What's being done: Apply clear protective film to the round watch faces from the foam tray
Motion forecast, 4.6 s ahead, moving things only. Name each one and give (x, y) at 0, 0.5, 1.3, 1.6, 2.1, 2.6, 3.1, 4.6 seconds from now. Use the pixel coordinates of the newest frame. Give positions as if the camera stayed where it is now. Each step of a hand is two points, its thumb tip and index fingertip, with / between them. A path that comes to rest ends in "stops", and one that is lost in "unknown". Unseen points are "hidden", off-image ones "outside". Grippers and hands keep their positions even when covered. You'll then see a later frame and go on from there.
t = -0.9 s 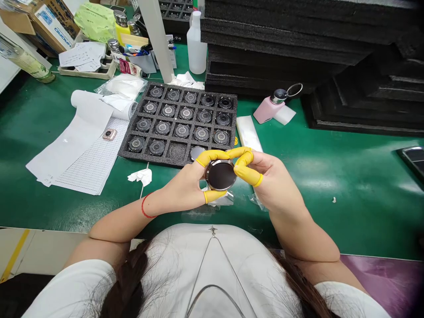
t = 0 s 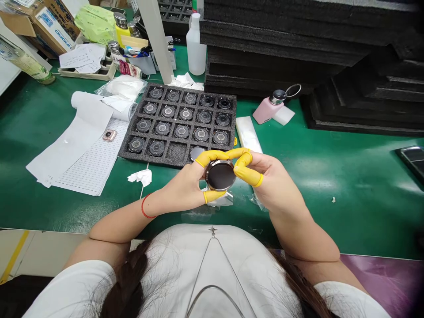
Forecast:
right hand: (231, 169)/(234, 174) (231, 169)/(234, 173) (230, 170)/(232, 173) (229, 171)/(232, 173) (229, 170)/(231, 173) (229, 168)/(232, 172) (217, 173)/(231, 180) (219, 174)/(209, 174)

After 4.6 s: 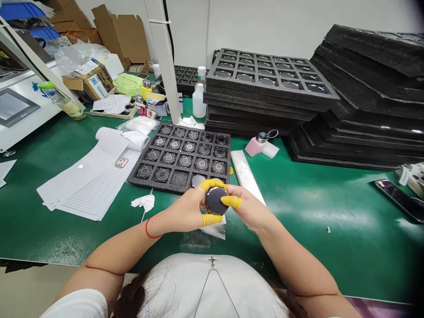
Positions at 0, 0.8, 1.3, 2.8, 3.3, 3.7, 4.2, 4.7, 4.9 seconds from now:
left hand: (223, 219)/(226, 190) (219, 218)/(227, 196) (222, 210)/(224, 183) (226, 216)/(229, 189) (227, 213)/(226, 186) (226, 212)/(228, 187) (224, 211)/(225, 182) stops
right hand: (218, 198)/(210, 199) (215, 199)/(208, 199) (217, 198)/(214, 200) (220, 190)/(215, 194) (218, 187)/(214, 192) (219, 188)/(215, 190) (215, 200)/(209, 191) (210, 202)/(209, 194) (207, 207)/(209, 191)

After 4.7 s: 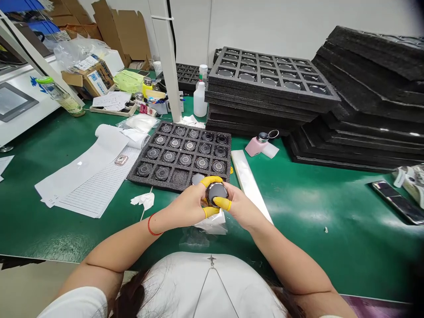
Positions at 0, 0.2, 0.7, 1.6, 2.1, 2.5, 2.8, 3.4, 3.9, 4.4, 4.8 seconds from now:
round black watch face: (217, 194) (217, 192) (214, 188) (215, 193) (214, 193) (217, 194) (206, 170) (179, 179) stops
left hand: (222, 211)/(225, 184) (222, 210)/(224, 185) (218, 204)/(217, 177) (221, 210)/(223, 183) (220, 210)/(223, 184) (220, 211)/(221, 177) (85, 210)/(85, 155) (178, 232)/(182, 210) (189, 222)/(188, 193) (172, 233)/(171, 205) (153, 230)/(156, 203)
right hand: (210, 201)/(210, 193) (208, 206)/(209, 190) (215, 200)/(210, 191) (213, 197)/(212, 188) (212, 199)/(211, 189) (218, 187)/(215, 189) (207, 167)/(209, 161) (187, 177)/(184, 170) (224, 206)/(219, 199) (193, 223)/(184, 221) (156, 304)/(144, 287)

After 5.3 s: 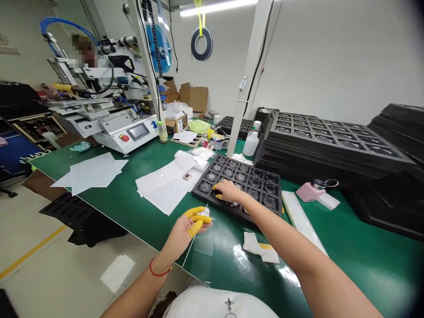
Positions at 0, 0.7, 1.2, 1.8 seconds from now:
round black watch face: (219, 193) (217, 230) (219, 219) (218, 202)
left hand: (205, 217)/(202, 208) (228, 243)/(229, 218) (227, 232)/(222, 209) (232, 216)/(222, 191)
right hand: (216, 195)/(214, 191) (228, 231)/(220, 234) (249, 244)/(239, 237) (247, 240)/(243, 241)

